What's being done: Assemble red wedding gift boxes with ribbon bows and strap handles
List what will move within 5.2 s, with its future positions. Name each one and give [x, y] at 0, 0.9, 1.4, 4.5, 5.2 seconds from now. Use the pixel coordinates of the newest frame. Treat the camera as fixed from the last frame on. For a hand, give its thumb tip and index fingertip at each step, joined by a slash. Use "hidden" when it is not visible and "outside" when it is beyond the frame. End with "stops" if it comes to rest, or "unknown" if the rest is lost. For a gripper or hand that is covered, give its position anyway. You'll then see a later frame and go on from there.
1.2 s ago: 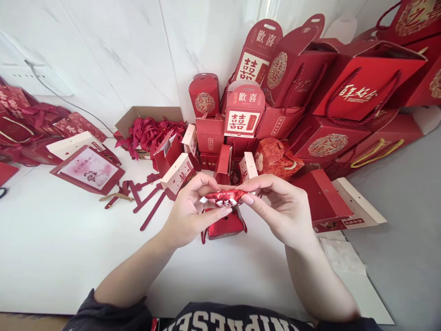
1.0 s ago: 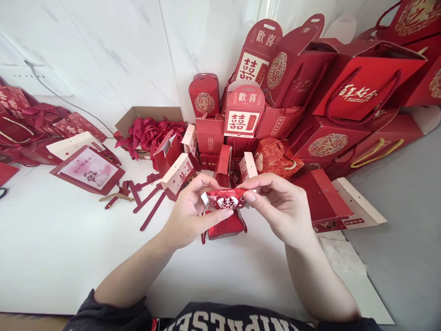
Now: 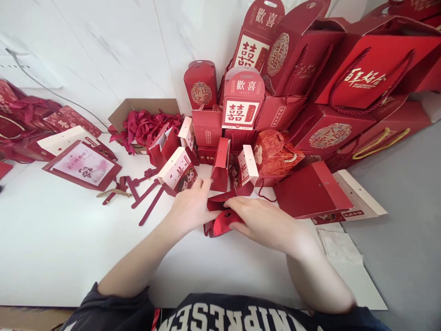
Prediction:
small red gift box with cord handles: [222, 216] [216, 214] [225, 200] [212, 215] [212, 215]
left hand: [219, 208]/[212, 188] [205, 196]/[206, 186] [195, 185]/[203, 172] [95, 195]/[91, 196] [121, 194]/[114, 191]
right hand: [236, 221]/[231, 216] [240, 244]/[243, 263] [272, 226]/[263, 237] [214, 228]/[208, 200] [214, 228]/[207, 199]

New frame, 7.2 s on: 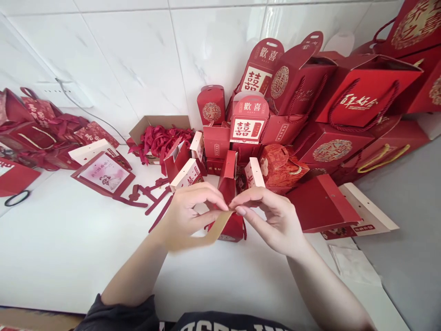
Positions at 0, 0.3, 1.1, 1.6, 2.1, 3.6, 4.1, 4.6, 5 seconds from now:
gold strap handle: [207, 239] [187, 268] [201, 272] [190, 276] [235, 263] [236, 275] [235, 287] [227, 293] [224, 294]
cream and red cartoon couple box: [188, 176] [188, 176] [188, 176] [188, 176] [188, 176] [215, 201] [214, 209] [213, 211] [212, 212]
left hand: [222, 212]/[227, 211] [225, 223]/[228, 223] [226, 223]/[233, 227] [224, 228]/[229, 231] [220, 213]/[231, 213] [203, 195]/[201, 207] [200, 194]/[204, 200] stops
right hand: [238, 210]/[234, 203] [233, 225]/[231, 221] [236, 222]/[237, 223] [242, 223]/[234, 225] [238, 214]/[231, 212] [237, 228]/[228, 228] [243, 241]/[232, 243] [241, 250]/[231, 251] [239, 252]/[230, 254]

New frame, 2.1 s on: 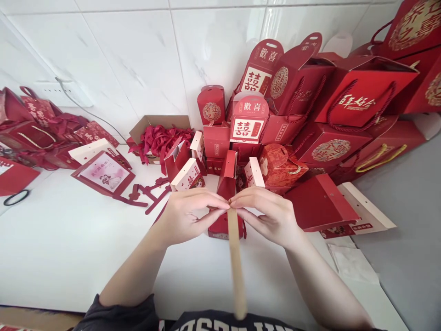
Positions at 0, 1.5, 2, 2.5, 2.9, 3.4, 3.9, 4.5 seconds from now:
gold strap handle: [236, 260] [236, 272] [235, 283] [228, 289] [225, 290] [225, 292] [226, 286] [257, 280]
cream and red cartoon couple box: [187, 177] [216, 199] [215, 206] [214, 209] [213, 210] [215, 212] [218, 211] [208, 244]
left hand: [220, 211]/[231, 211] [204, 193]/[202, 206] [201, 193]/[205, 199] [196, 192]/[201, 196] [198, 195]/[203, 197] [201, 198]/[208, 201] [206, 214]/[218, 207] [213, 225]/[216, 202]
right hand: [238, 212]/[231, 211] [237, 226]/[229, 226] [243, 239]/[233, 240] [241, 247]/[232, 248] [240, 249]/[231, 251] [239, 253]/[231, 254] [241, 243]/[229, 241] [245, 224]/[240, 222]

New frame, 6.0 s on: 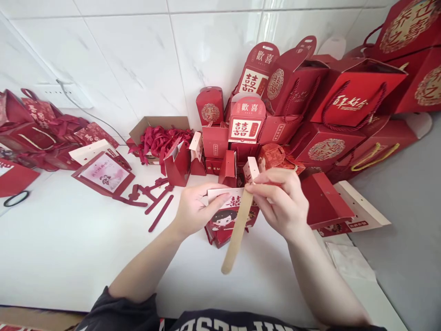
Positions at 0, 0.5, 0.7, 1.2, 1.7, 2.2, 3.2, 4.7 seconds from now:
gold strap handle: [238, 232] [251, 261] [252, 263] [282, 252] [243, 177] [270, 220] [274, 232] [261, 239]
cream and red cartoon couple box: [227, 210] [227, 202] [229, 202] [229, 203] [232, 202] [239, 212] [231, 204] [230, 202]
left hand: [227, 196]/[230, 191] [222, 203]/[234, 199] [224, 205]/[236, 200] [227, 205]/[235, 200] [236, 212]/[236, 209] [244, 234]/[252, 235] [238, 225]/[243, 223] [236, 226]/[237, 231]
right hand: [254, 191]/[250, 192] [245, 209]/[238, 209] [245, 212]/[237, 211] [250, 200]/[246, 202] [250, 201]/[258, 200] [256, 205]/[241, 192] [258, 225]/[246, 215] [253, 222]/[250, 226]

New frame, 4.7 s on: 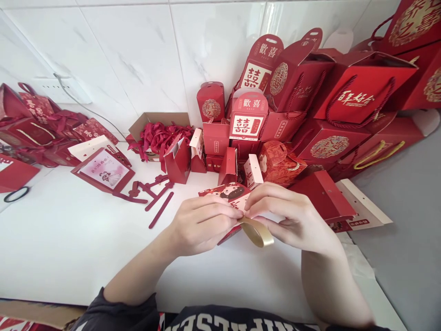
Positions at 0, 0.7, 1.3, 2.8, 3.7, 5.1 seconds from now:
gold strap handle: [262, 236] [232, 164] [231, 173] [232, 187] [243, 179] [235, 179]
cream and red cartoon couple box: [231, 200] [228, 203] [229, 210] [234, 213] [233, 211] [233, 206]
left hand: [236, 223]/[238, 228] [224, 202]/[231, 185] [226, 193]/[228, 190] [235, 207]/[239, 206] [231, 197]/[235, 198] [230, 196]/[229, 193]
right hand: [254, 219]/[250, 224] [235, 211]/[232, 198] [240, 199]/[235, 192] [238, 202]/[235, 200] [253, 198]/[246, 179] [325, 182]/[312, 200]

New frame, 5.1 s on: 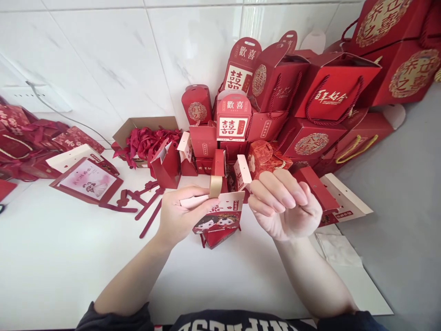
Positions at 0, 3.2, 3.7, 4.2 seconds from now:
gold strap handle: [216, 186] outside stops
cream and red cartoon couple box: [219, 211] outside stops
red box with pink picture panel: [87, 181] hidden [221, 208] [222, 206]
right hand: [301, 183]/[294, 201] [261, 194]/[250, 189] [238, 198]/[226, 184] [239, 193]/[235, 185]

